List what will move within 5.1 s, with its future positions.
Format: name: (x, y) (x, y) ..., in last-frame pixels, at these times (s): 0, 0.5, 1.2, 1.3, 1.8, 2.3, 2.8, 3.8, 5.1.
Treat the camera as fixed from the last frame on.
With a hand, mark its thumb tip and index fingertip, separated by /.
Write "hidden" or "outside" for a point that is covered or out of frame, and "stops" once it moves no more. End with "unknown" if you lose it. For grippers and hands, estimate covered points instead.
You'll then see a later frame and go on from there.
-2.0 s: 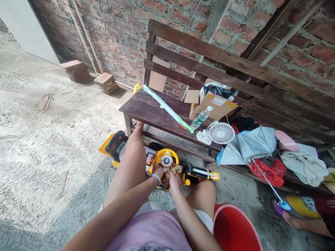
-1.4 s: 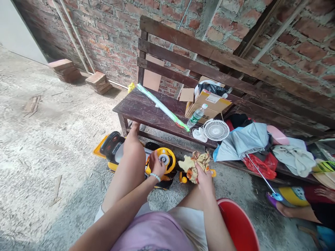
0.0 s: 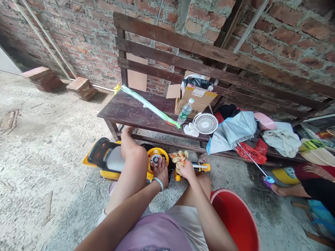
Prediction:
yellow and orange patterned cloth: (180, 159) (201, 163) (190, 162) (193, 163) (187, 163) (187, 167) (186, 170) (187, 165) (202, 165)
left hand: (166, 177)/(166, 161) (162, 176)/(166, 162) (161, 176)/(165, 161) (161, 176)/(166, 161) (161, 176)/(166, 160) (159, 166)/(157, 153) (159, 167)/(159, 155) (160, 169)/(161, 156) (161, 175)/(164, 164)
right hand: (181, 162)/(180, 158) (200, 166)/(201, 163) (191, 171)/(187, 163) (195, 172)/(191, 164) (185, 173)/(183, 164) unknown

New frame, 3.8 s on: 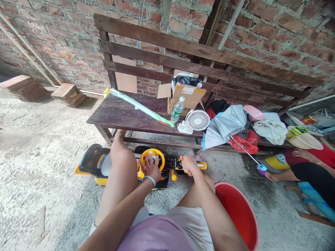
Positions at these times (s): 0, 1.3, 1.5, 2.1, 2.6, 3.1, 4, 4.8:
yellow and orange patterned cloth: (183, 162) (198, 162) (179, 159) (201, 164) (202, 164) (205, 169) (195, 165) (185, 166)
left hand: (157, 170)/(157, 156) (159, 175)/(161, 164) (158, 175)/(160, 165) (159, 175)/(159, 165) (156, 175)/(159, 166) (158, 173)/(161, 160) (156, 175)/(160, 166) (155, 174)/(158, 168)
right hand: (184, 165)/(183, 163) (195, 164)/(194, 164) (180, 164)/(177, 159) (203, 162)/(202, 160) (203, 159)/(203, 160) (202, 168)/(202, 166) (188, 174)/(189, 167) (180, 177)/(180, 170)

